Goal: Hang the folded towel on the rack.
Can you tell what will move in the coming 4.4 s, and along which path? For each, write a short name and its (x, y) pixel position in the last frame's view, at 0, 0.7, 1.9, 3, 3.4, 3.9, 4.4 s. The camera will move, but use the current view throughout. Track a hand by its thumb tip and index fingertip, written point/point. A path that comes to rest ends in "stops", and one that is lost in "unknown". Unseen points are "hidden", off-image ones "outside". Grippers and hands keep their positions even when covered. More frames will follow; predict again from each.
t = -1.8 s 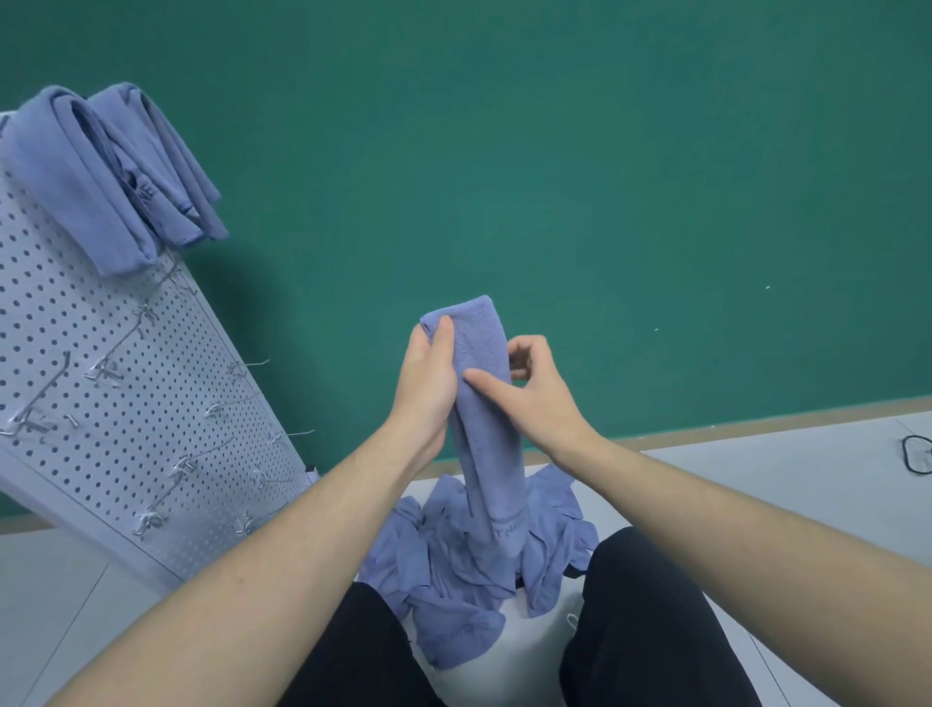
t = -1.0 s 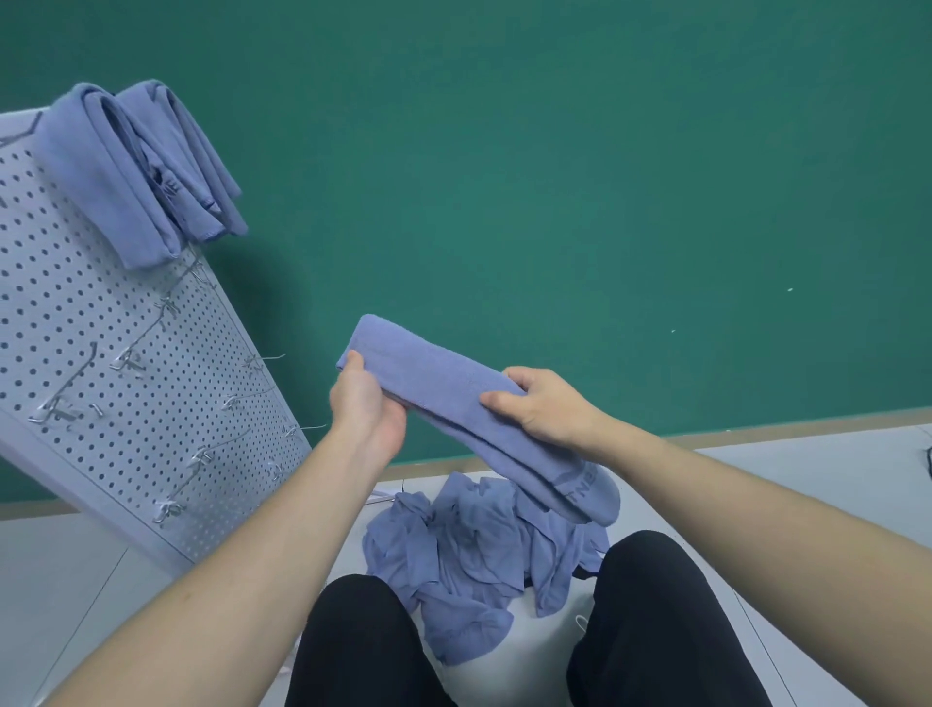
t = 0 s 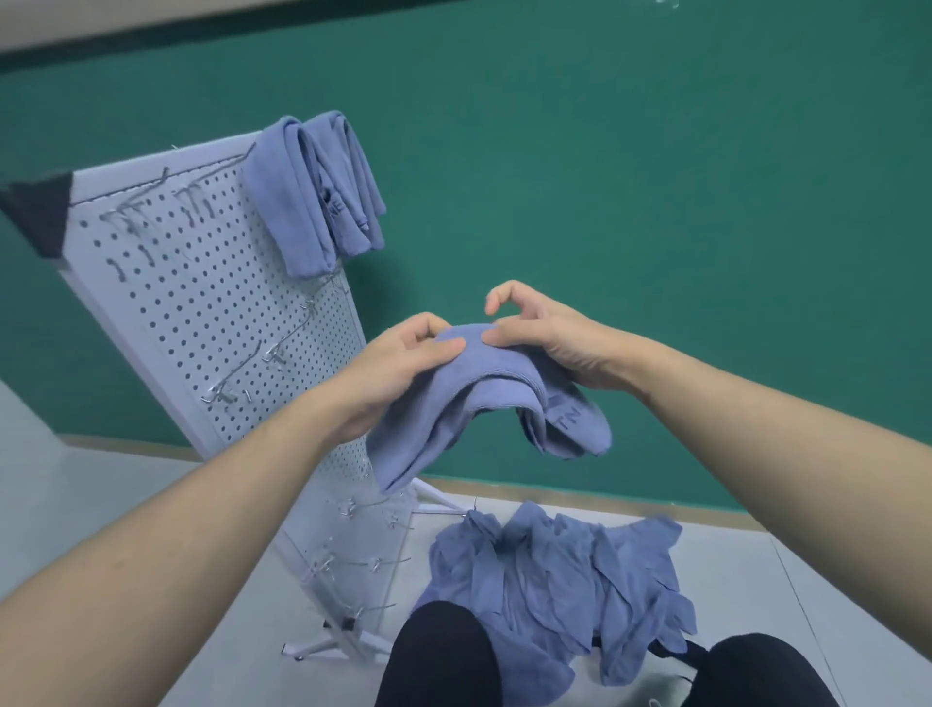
blue towel: (481, 379) (315, 244) (275, 184) (280, 180) (281, 213) (249, 193) (255, 215)
left hand: (466, 344)/(453, 349) (288, 192)/(277, 182) (214, 136)/(203, 99) (221, 155)/(206, 100) (215, 173)/(214, 140) (300, 278)/(271, 222) (473, 353)/(472, 338)
right hand: (485, 338)/(487, 314) (354, 219)/(346, 190) (290, 110)/(278, 118) (274, 137)/(274, 141) (271, 160)/(284, 178) (286, 236)/(300, 246) (497, 315)/(501, 324)

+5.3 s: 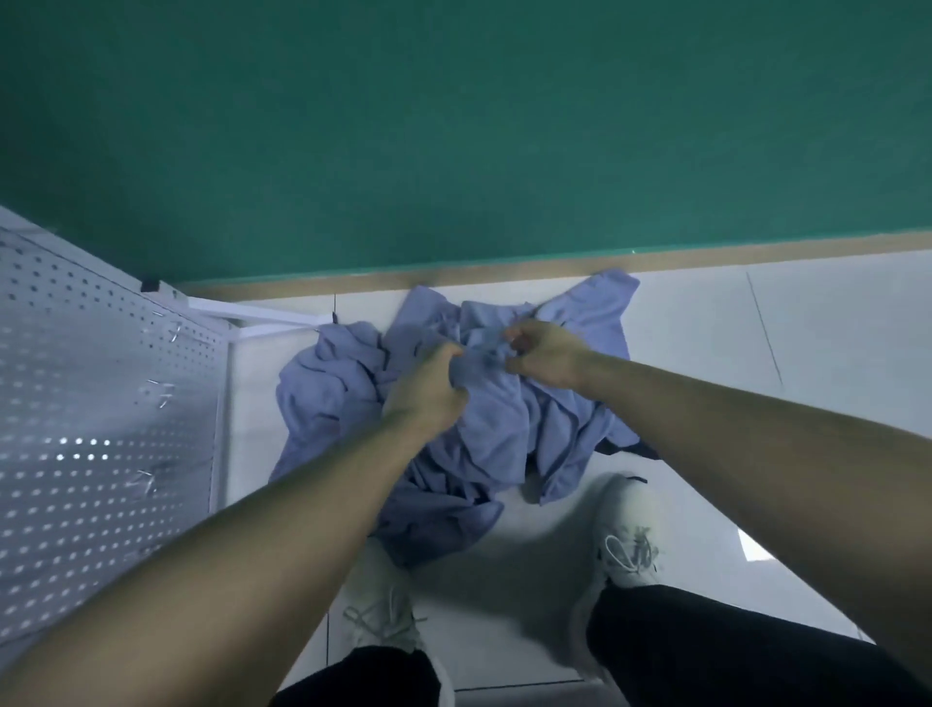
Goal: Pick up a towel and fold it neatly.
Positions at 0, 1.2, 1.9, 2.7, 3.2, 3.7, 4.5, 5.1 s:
blue towel: (488, 401) (499, 416) (488, 467) (518, 437) (498, 412) (520, 419) (483, 392) (492, 387)
left hand: (460, 379)/(462, 362) (434, 341)/(439, 337) (471, 398)/(494, 389) (458, 337)/(471, 360) (491, 386)/(449, 329) (489, 322)/(492, 326) (323, 283)/(319, 216) (354, 298)/(322, 259)
right hand: (504, 362)/(503, 345) (527, 393)/(552, 372) (528, 421)/(525, 390) (543, 389)/(554, 370) (593, 343)/(569, 331) (543, 392)/(548, 342) (641, 367)/(655, 386) (671, 275)/(718, 283)

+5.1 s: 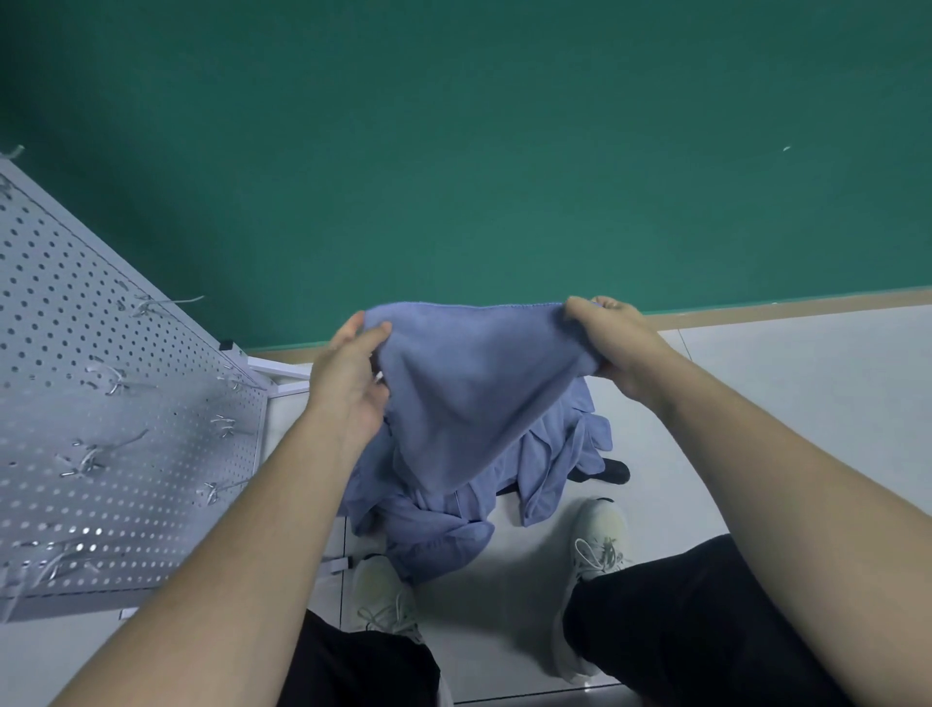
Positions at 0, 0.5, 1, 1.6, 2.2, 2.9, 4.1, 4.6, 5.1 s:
blue towel: (469, 379) (457, 391) (458, 411) (460, 412) (452, 390) (458, 377) (897, 73) hidden hidden
left hand: (390, 327)/(370, 311) (436, 323)/(438, 319) (460, 326)/(464, 318) (455, 323)/(467, 314) (428, 307)/(440, 311) (411, 302)/(421, 310) unknown
right hand: (563, 312)/(585, 314) (481, 330)/(490, 335) (463, 326)/(457, 335) (462, 322)/(454, 334) (487, 341)/(475, 298) (519, 316)/(513, 313) unknown

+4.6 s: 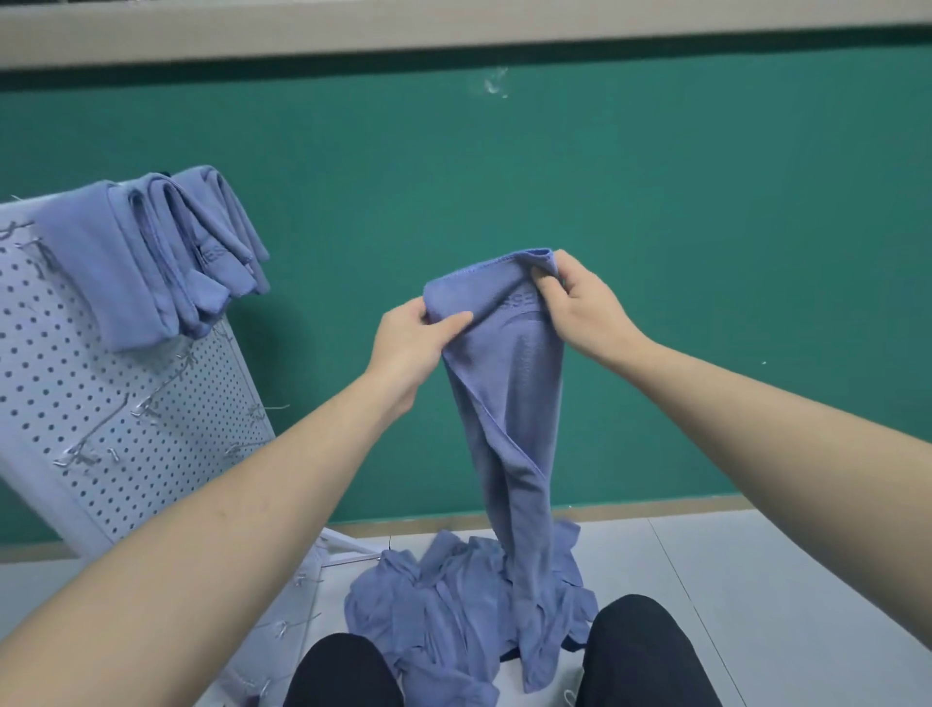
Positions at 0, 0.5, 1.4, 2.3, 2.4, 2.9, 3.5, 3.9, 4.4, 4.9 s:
blue towel: (510, 401) (492, 431) (510, 412) (494, 455) (490, 456) (523, 466) (493, 480) (501, 485) (500, 495) (505, 498)
left hand: (466, 309)/(461, 306) (430, 305)/(445, 303) (424, 314)/(435, 326) (458, 363)/(463, 362) (452, 365)/(458, 361) (481, 388)/(487, 379) (461, 395)/(473, 399) (460, 392)/(453, 389) (468, 416)/(477, 397) (474, 443)/(481, 408)
right hand: (538, 268)/(527, 280) (516, 295)/(516, 307) (522, 312)/(530, 324) (512, 394)/(501, 395) (514, 386)/(501, 389) (520, 348)/(516, 368) (512, 386)/(508, 396) (522, 378)/(543, 389) (551, 399)/(522, 397) (528, 408)/(520, 398)

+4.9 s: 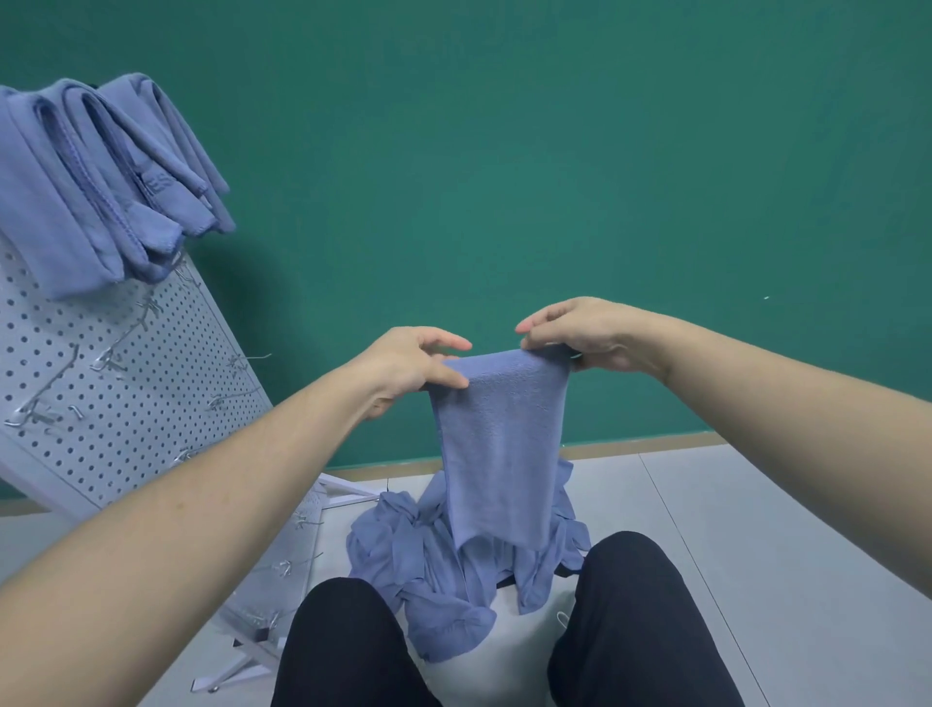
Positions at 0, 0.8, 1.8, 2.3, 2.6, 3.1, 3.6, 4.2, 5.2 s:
blue towel: (499, 445) (495, 396) (483, 398) (477, 412) (472, 419) (486, 415) (474, 425) (457, 407) (466, 381)
left hand: (465, 389)/(472, 351) (448, 309)/(447, 325) (446, 324)/(451, 324) (426, 334)/(437, 356) (415, 332)/(436, 340) (444, 352)/(448, 345) (459, 323)/(467, 326) (443, 335)/(453, 315) (404, 332)/(425, 320)
right hand: (523, 350)/(515, 340) (532, 290)/(512, 310) (536, 289)/(538, 338) (524, 312)/(557, 343) (494, 326)/(492, 327) (490, 340)/(513, 309) (469, 316)/(443, 326) (442, 360)/(466, 332) (508, 322)/(493, 331)

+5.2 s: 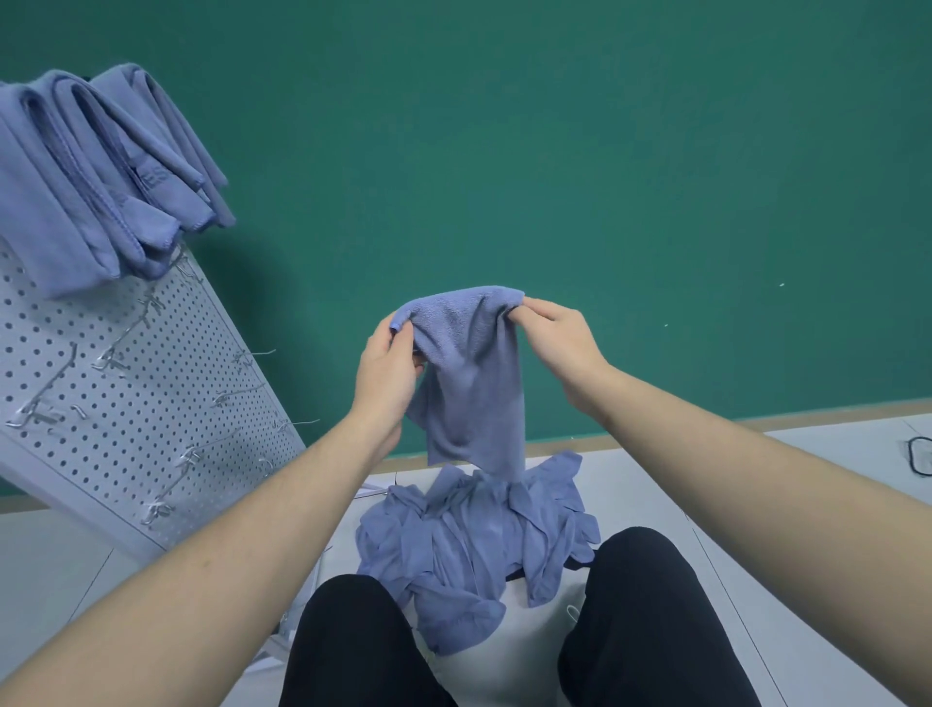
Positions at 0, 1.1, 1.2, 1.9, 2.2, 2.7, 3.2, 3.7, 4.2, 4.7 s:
blue towel: (472, 376) (475, 412) (481, 409) (507, 421) (479, 385) (484, 410) (474, 410) (460, 414) (462, 407) (451, 387)
left hand: (407, 326)/(428, 314) (405, 354)/(422, 347) (407, 356)/(421, 349) (455, 348)/(466, 351) (446, 323)/(447, 326) (446, 353)/(439, 319) (437, 330)/(424, 340) (421, 317)/(410, 336) (440, 312)/(436, 315) (409, 301)/(416, 304)
right hand: (514, 314)/(499, 324) (492, 331)/(491, 344) (489, 323)/(491, 338) (508, 305)/(506, 314) (506, 300)/(533, 297) (516, 328)/(510, 307) (504, 321)/(520, 316) (483, 306)/(505, 318) (453, 304)/(455, 325) (480, 305)/(489, 293)

